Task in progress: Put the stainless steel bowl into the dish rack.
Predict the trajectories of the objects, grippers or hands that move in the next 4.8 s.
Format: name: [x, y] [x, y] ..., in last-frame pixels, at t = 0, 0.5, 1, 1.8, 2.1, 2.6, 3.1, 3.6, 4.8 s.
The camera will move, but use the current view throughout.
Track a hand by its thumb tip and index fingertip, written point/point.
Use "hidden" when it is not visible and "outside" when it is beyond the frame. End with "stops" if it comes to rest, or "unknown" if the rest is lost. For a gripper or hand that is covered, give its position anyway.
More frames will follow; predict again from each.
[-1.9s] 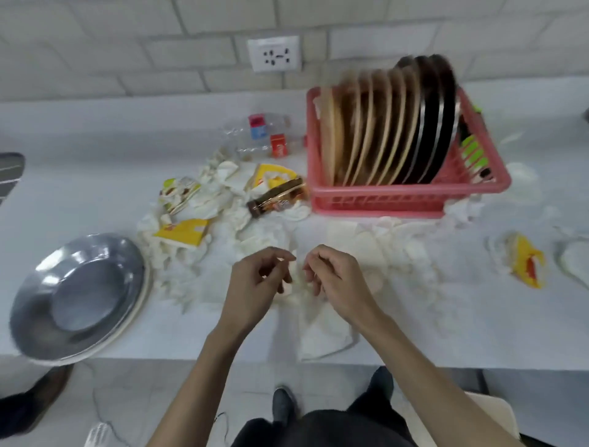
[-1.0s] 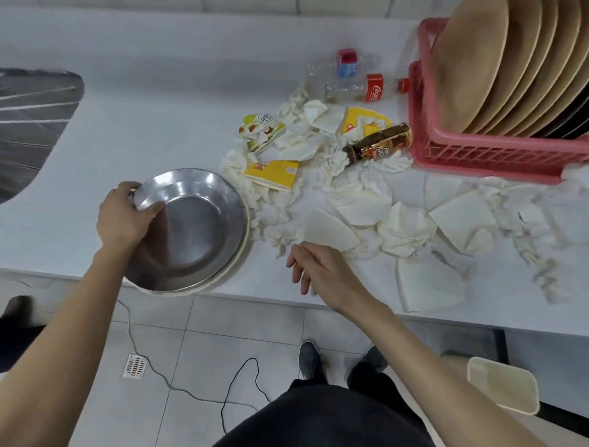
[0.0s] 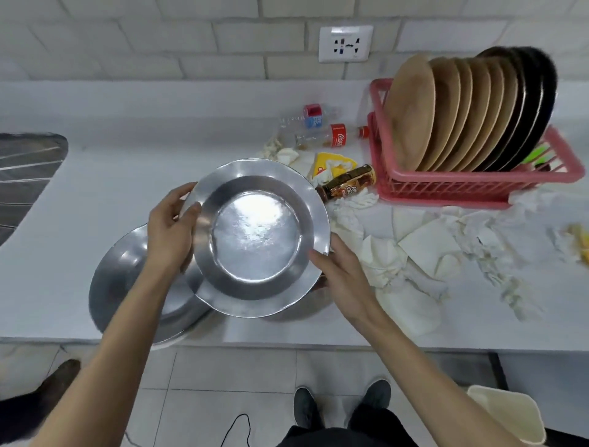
stainless steel bowl: [256, 237] [454, 247] outside outside [588, 103] [548, 106] [543, 107] [559, 104] [559, 104]
left hand: [195, 204]/[199, 183] [341, 246]/[358, 221] [550, 246]/[548, 215] [587, 193]/[568, 153] [567, 182]/[556, 146] [547, 183]/[523, 154] [542, 193]/[525, 164] [557, 195]/[569, 175] [178, 249]/[178, 237]
right hand: [308, 249]/[302, 232] [501, 202]/[503, 159] outside outside outside/[588, 45] [567, 46]/[553, 72] [566, 50]/[548, 76] outside [299, 305]/[290, 308]

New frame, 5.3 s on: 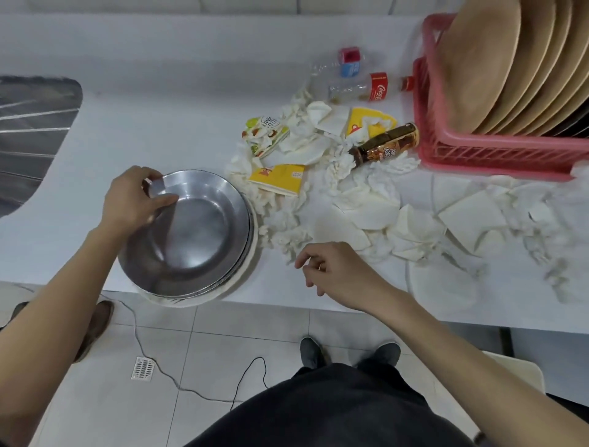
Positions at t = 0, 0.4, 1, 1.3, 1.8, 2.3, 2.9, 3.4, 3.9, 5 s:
stainless steel bowl: [186, 232] [181, 206] [335, 181] [466, 196] outside outside outside outside outside outside
left hand: [175, 199]/[161, 183] [169, 150]/[158, 143] [343, 114]/[357, 117] [487, 116]/[496, 105] outside outside outside outside outside outside
right hand: [311, 268]/[299, 271] [309, 253]/[300, 254] [417, 249]/[415, 218] outside outside outside outside outside outside outside

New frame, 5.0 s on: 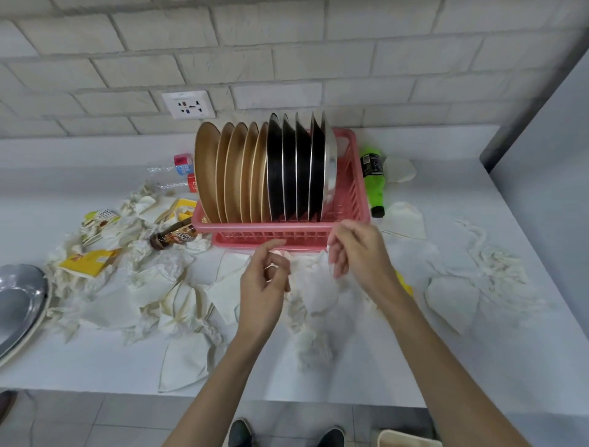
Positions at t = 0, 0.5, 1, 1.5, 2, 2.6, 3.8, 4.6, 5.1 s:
stainless steel bowl: [17, 309] [17, 309] [17, 309] [17, 309] [12, 319] outside [203, 323] [358, 321] [411, 206]
left hand: [281, 263]/[287, 244] [151, 308]/[162, 302] [57, 341]/[62, 336] outside outside outside [133, 356]/[143, 303] [321, 350]/[311, 318] [358, 294]/[358, 262]
right hand: [338, 227]/[332, 248] [175, 294]/[192, 319] [84, 343]/[85, 362] [47, 381]/[45, 363] [46, 380]/[42, 367] [49, 378]/[41, 368] [209, 330]/[235, 272] [425, 334]/[436, 261] [473, 193]/[485, 117]

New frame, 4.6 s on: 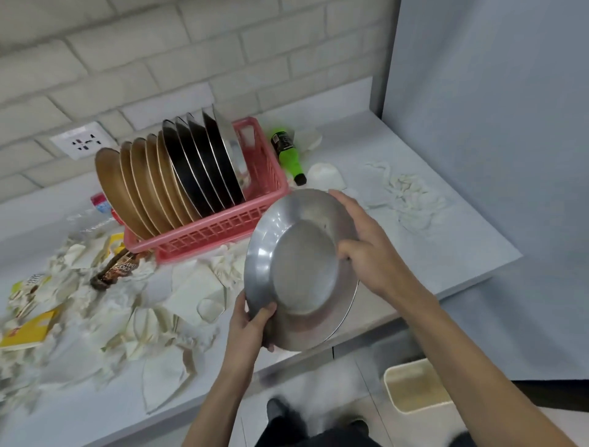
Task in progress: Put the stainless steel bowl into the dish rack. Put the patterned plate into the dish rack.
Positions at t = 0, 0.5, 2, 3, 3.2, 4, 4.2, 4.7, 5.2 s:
stainless steel bowl: [302, 269] [299, 152] [241, 152] stops
left hand: [277, 305]/[263, 284] [290, 245]/[283, 219] [274, 220]/[250, 188] [256, 232]/[264, 229] [236, 238]/[245, 237] [94, 380]/[103, 381] [31, 425]/[38, 437] outside outside
right hand: [341, 248]/[328, 188] [329, 123]/[314, 62] [228, 108]/[226, 91] [257, 125]/[251, 127] [260, 146]/[261, 160] [104, 346]/[108, 357] [54, 401]/[51, 398] [58, 445]/[60, 409] [43, 443]/[49, 408]

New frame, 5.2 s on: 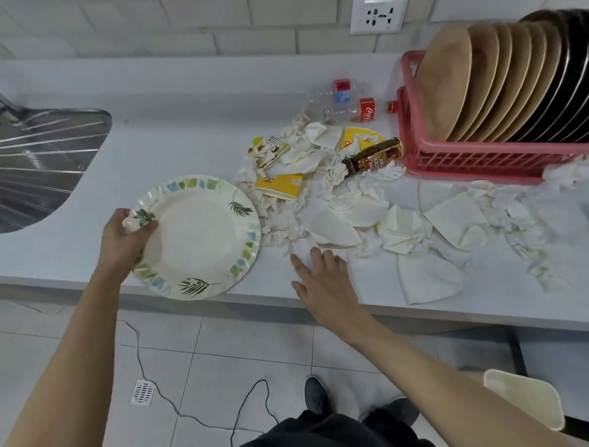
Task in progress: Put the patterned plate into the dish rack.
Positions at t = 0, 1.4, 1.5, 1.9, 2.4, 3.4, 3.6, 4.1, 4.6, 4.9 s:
white leaf-patterned plate: [194, 237] outside outside outside outside outside outside outside outside outside
left hand: [155, 223]/[144, 220] [548, 258]/[538, 241] [568, 263]/[553, 238] outside outside outside outside outside outside outside
right hand: [296, 283]/[300, 257] outside outside outside outside outside outside outside outside outside

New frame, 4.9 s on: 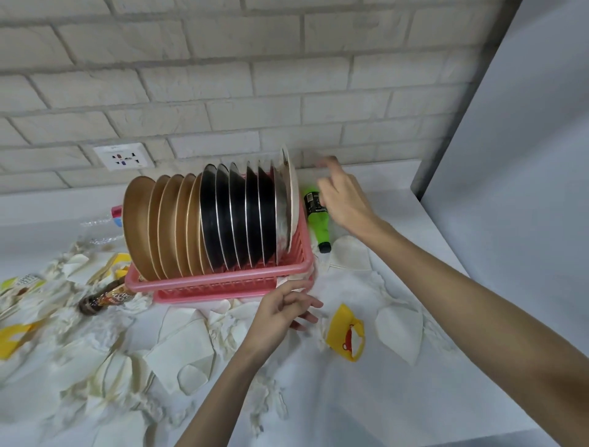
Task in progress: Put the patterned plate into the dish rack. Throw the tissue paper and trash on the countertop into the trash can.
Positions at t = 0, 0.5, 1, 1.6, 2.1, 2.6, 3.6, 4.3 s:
left hand: [305, 302]/[312, 283] [237, 407]/[252, 397] outside outside outside outside outside outside
right hand: [323, 178]/[316, 168] [279, 382]/[288, 411] outside outside outside outside outside outside

